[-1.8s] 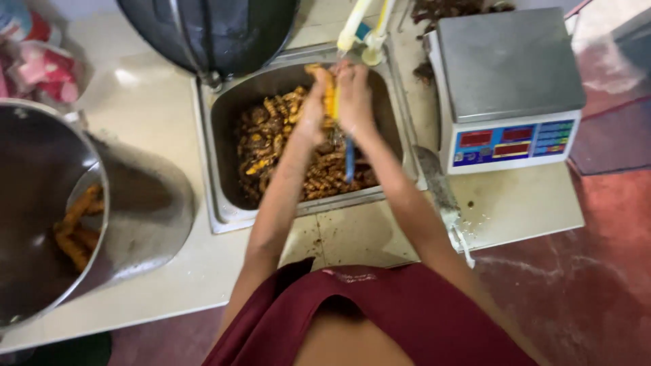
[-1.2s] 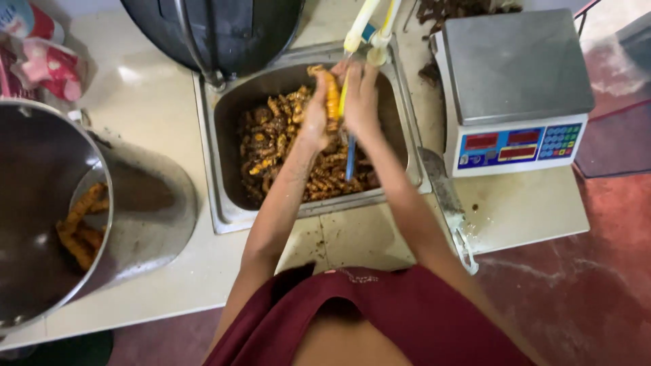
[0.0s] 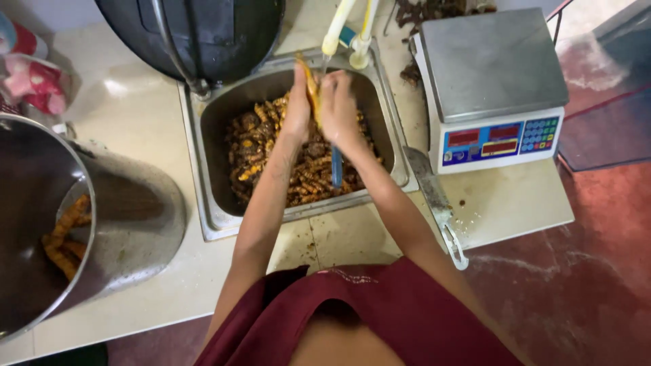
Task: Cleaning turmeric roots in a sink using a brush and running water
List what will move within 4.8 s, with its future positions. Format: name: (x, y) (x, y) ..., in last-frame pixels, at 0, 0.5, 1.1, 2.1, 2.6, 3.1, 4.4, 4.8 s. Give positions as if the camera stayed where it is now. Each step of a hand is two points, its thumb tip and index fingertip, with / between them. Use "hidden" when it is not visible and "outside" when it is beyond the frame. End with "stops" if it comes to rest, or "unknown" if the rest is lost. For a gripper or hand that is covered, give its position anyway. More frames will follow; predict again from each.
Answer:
blue scrub brush with yellow bristles: (333, 134) (315, 149) (334, 127) (323, 149) (347, 120) (337, 149) (325, 186) (339, 136)
long orange turmeric root: (311, 86) (303, 73) (317, 93) (303, 100) (333, 115) (322, 119) (321, 91) (324, 85)
left hand: (300, 61)/(325, 75) (289, 55)/(312, 72) (307, 76)/(338, 87) (295, 68)/(316, 86) (317, 77)/(330, 89) (319, 89)/(331, 97) (306, 63)/(326, 72) (306, 64)/(321, 78)
right hand: (329, 78)/(326, 80) (316, 101)/(317, 106) (317, 118)/(318, 120) (319, 108)/(315, 84) (339, 88)/(335, 74) (330, 109)/(340, 86) (319, 152)/(325, 131) (336, 108)/(350, 80)

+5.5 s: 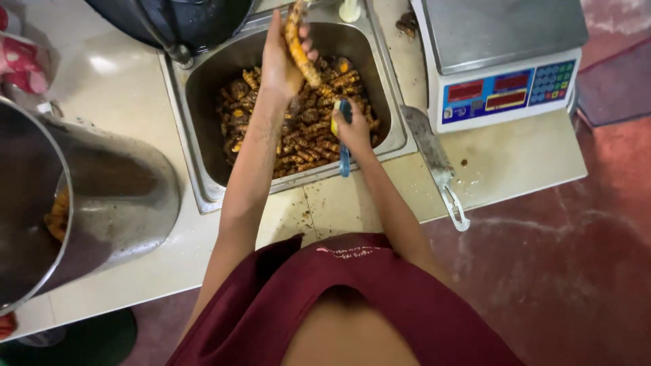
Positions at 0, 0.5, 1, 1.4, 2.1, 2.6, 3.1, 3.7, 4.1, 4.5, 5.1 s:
blue scrub brush with yellow bristles: (343, 134) (340, 98) (349, 113) (325, 128) (319, 130) (319, 128) (333, 106) (326, 72) (321, 80) (326, 102) (322, 80)
long orange turmeric root: (298, 49) (305, 68) (295, 74) (302, 73) (291, 58) (305, 40) (298, 88) (310, 71) (311, 79) hidden hidden
left hand: (279, 10)/(300, 17) (310, 55)/(314, 36) (289, 46)/(306, 51) (292, 61)/(300, 41) (295, 67)/(288, 41) (311, 44)/(302, 20) (292, 64)/(303, 63) (304, 68)/(314, 65) (309, 75)/(310, 70) stops
right hand: (334, 109)/(344, 100) (335, 78)/(351, 52) (342, 96)/(365, 79) (333, 114)/(340, 107) (329, 109)/(337, 115) (311, 113)/(331, 107) (329, 100)/(331, 88) (328, 68)/(337, 55) (320, 76)/(326, 64) (332, 81)/(330, 77) (318, 83)/(328, 68)

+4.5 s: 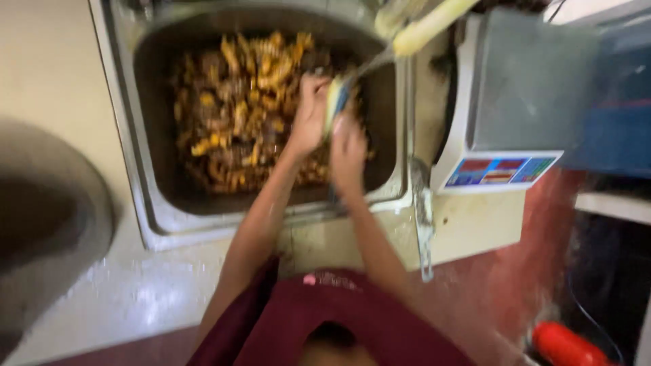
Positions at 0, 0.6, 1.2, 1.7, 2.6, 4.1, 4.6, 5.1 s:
blue scrub brush with yellow bristles: (335, 130) (343, 109) (346, 95) (362, 98) (328, 128) (366, 137) (361, 121) (329, 144)
long orange turmeric root: hidden hidden (332, 113) (332, 111) (318, 107) (346, 124) (342, 103) hidden
left hand: (325, 93)/(328, 88) (330, 97)/(333, 87) (329, 102)/(332, 99) (331, 95)/(342, 95) (315, 87)/(326, 112) (346, 101)/(345, 101) (344, 107)/(350, 96) (319, 91)/(325, 85)
right hand: (352, 110)/(347, 101) (340, 114)/(352, 95) (350, 100)/(367, 76) (380, 85)/(358, 119) (338, 117)/(347, 98) (369, 135)/(377, 121) (367, 87)/(391, 65) (324, 100)/(330, 70)

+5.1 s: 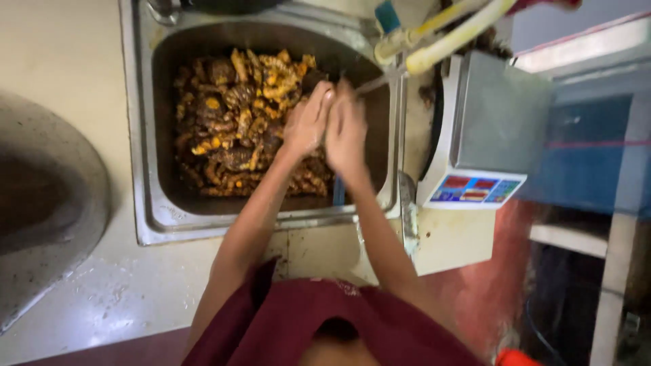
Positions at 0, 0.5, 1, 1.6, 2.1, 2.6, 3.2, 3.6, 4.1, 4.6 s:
blue scrub brush with yellow bristles: (338, 147) (343, 139) (341, 118) (349, 122) (361, 122) (355, 132) (328, 166) (341, 159) (332, 133) (311, 166)
long orange turmeric root: hidden hidden hidden (335, 119) (342, 124) (338, 127) (309, 116) (318, 105) (316, 117) (295, 109)
left hand: (333, 98)/(335, 95) (331, 98)/(333, 100) (324, 95)/(333, 98) (324, 100)/(334, 107) (338, 100)/(341, 118) (328, 86)/(355, 93) (298, 82)/(330, 73) (309, 88)/(307, 82) (299, 78)/(315, 92) (276, 86)/(288, 92)
right hand: (338, 106)/(345, 81) (338, 89)/(350, 62) (348, 79)/(349, 54) (353, 86)/(348, 67) (370, 91)/(366, 73) (359, 92)/(365, 67) (331, 122)/(338, 99) (348, 127)/(347, 114) (340, 108)/(349, 87) (321, 129)/(331, 106)

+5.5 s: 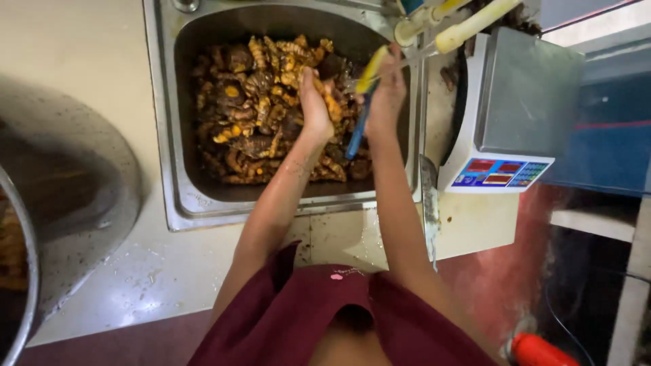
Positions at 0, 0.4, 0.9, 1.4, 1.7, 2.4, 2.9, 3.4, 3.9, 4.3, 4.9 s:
blue scrub brush with yellow bristles: (366, 97) (358, 121) (340, 142) (339, 162) (338, 125) (341, 170) (391, 146) (358, 148) (346, 106) (349, 101) (342, 124)
long orange turmeric root: (328, 97) (331, 75) (329, 76) (332, 85) (333, 90) (326, 80) (341, 94) (327, 103) (326, 93) (327, 72) (315, 85)
left hand: (305, 69)/(318, 77) (337, 63)/(326, 37) (320, 60)/(331, 44) (324, 54)/(347, 55) (336, 65)/(354, 61) (317, 53)/(347, 46) (339, 63)/(355, 70) (326, 73)/(322, 79) (306, 78)/(323, 83) (326, 59)/(335, 45) (309, 58)/(311, 80)
right hand: (384, 59)/(387, 42) (363, 83)/(360, 63) (343, 93)/(336, 84) (344, 117)/(350, 93) (349, 93)/(358, 69) (343, 131)/(342, 110) (405, 108)/(400, 92) (370, 114)/(365, 98) (361, 73)/(365, 66) (371, 64)/(365, 61) (364, 80)/(359, 77)

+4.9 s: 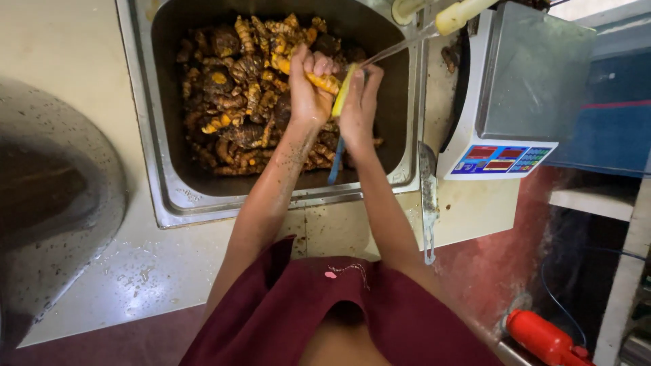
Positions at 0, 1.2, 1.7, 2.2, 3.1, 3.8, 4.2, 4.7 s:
blue scrub brush with yellow bristles: (342, 118) (333, 114) (327, 134) (337, 105) (352, 88) (349, 112) (332, 114) (362, 126)
long orange turmeric root: (313, 77) (302, 75) (311, 81) (305, 85) (310, 71) (312, 92) (303, 77) (322, 83)
left hand: (306, 48)/(309, 72) (303, 50)/(303, 72) (304, 57)/(303, 77) (299, 53)/(298, 70) (307, 45)/(305, 65) (313, 64)/(315, 86) (304, 52)/(300, 70) (315, 59)/(315, 79)
right hand: (365, 71)/(360, 68) (356, 74)/(351, 73) (352, 89)/(356, 73) (373, 56)/(377, 52) (341, 81)/(347, 59) (366, 76)/(372, 60) (348, 79)/(355, 56) (376, 84)/(382, 66)

